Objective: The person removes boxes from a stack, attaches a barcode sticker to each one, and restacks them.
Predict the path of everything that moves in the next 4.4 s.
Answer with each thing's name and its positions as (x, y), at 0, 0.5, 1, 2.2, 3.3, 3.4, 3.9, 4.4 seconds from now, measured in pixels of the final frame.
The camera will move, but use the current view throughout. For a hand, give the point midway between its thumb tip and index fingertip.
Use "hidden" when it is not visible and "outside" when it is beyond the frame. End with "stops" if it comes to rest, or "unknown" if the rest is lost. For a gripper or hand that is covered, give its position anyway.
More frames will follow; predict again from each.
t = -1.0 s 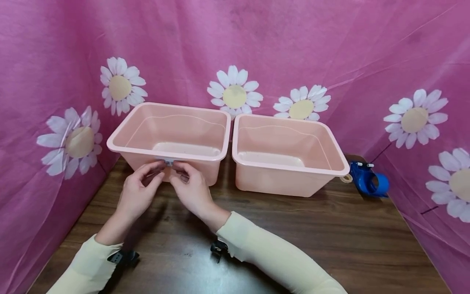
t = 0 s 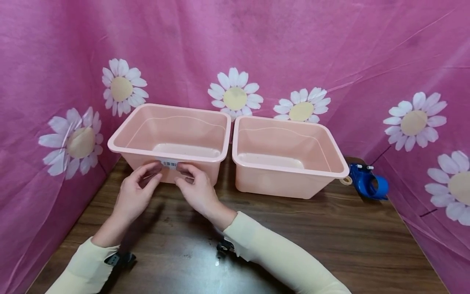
white barcode sticker: hidden hidden hidden (243, 245) (243, 246) (243, 247) (244, 248) (247, 229)
curled white sticker backing paper: hidden hidden hidden (244, 239) (245, 240) (244, 241) (244, 242) (247, 223)
left hand: (163, 170) (170, 169) (160, 168) (217, 226) (235, 242) (234, 244) (235, 246) (237, 228)
right hand: (177, 172) (174, 172) (184, 172) (247, 222) (263, 248) (262, 250) (261, 252) (265, 230)

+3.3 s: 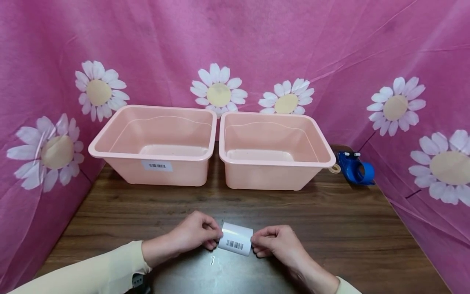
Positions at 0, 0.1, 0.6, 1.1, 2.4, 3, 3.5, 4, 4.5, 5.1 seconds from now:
white barcode sticker: (235, 243) (235, 244) (236, 246) (238, 227) (237, 170) (233, 161) (238, 151) (226, 156) (227, 157) (230, 168)
curled white sticker backing paper: (236, 238) (236, 239) (236, 240) (238, 220) (238, 157) (230, 149) (233, 141) (224, 147) (224, 147) (222, 151)
left hand: (227, 241) (226, 242) (226, 244) (227, 226) (218, 163) (211, 153) (216, 159) (228, 172) (230, 174) (225, 170)
right hand: (255, 244) (254, 246) (253, 248) (256, 226) (265, 164) (262, 159) (242, 169) (234, 175) (234, 176) (241, 173)

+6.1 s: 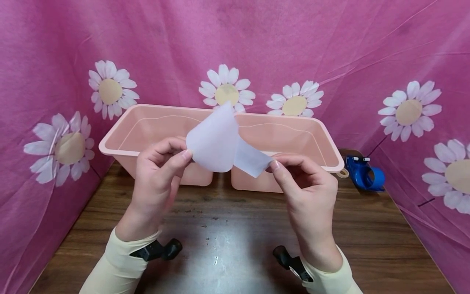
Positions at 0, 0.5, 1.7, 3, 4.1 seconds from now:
white barcode sticker: (252, 159) (254, 154) (290, 155) (265, 155) (256, 164)
curled white sticker backing paper: (214, 140) (205, 139) (247, 244) (244, 249) (244, 249)
left hand: (194, 150) (181, 145) (240, 244) (254, 178) (265, 176)
right hand: (278, 162) (284, 159) (323, 161) (293, 160) (269, 175)

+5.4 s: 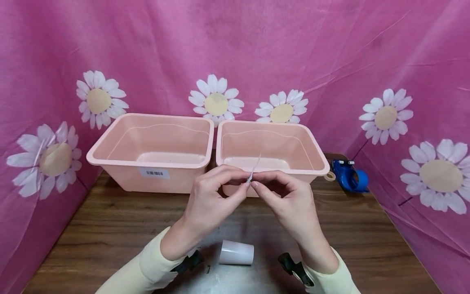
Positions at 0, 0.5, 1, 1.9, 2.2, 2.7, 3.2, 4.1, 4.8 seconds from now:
white barcode sticker: (253, 171) (254, 170) (253, 174) (261, 177) (263, 183) (266, 187) (270, 183) stops
left hand: (254, 182) (246, 177) (243, 177) (252, 176) (256, 185) (260, 189) (265, 190) stops
right hand: (257, 181) (265, 173) (273, 172) (282, 178) (280, 184) (284, 189) (287, 187) (290, 184) (290, 181)

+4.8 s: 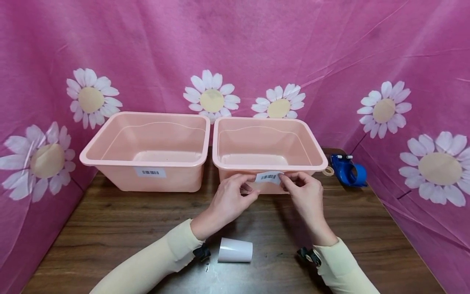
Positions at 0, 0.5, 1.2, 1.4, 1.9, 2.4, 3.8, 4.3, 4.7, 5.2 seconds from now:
left hand: (262, 186) (263, 187) (263, 194) (270, 196) (274, 186) (269, 190) (268, 185) (259, 197) (146, 171) (82, 146)
right hand: (287, 177) (287, 176) (288, 178) (283, 181) (281, 180) (286, 182) (282, 181) (293, 180) (336, 161) (320, 157)

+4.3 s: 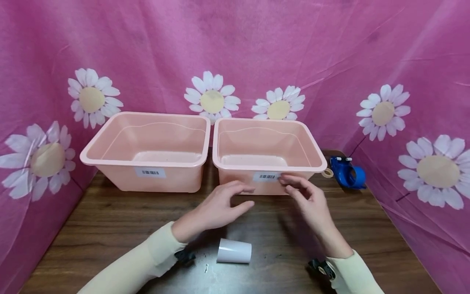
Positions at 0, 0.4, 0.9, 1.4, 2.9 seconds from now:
pink plastic tub: (267, 157) (267, 157) (267, 157) (267, 157) (273, 141)
white barcode sticker: (267, 176) (267, 176) (267, 176) (267, 176) (273, 160)
left hand: (259, 198) (146, 171) (83, 146) (94, 153) (94, 153)
right hand: (292, 182) (335, 163) (320, 159) (318, 162) (333, 147)

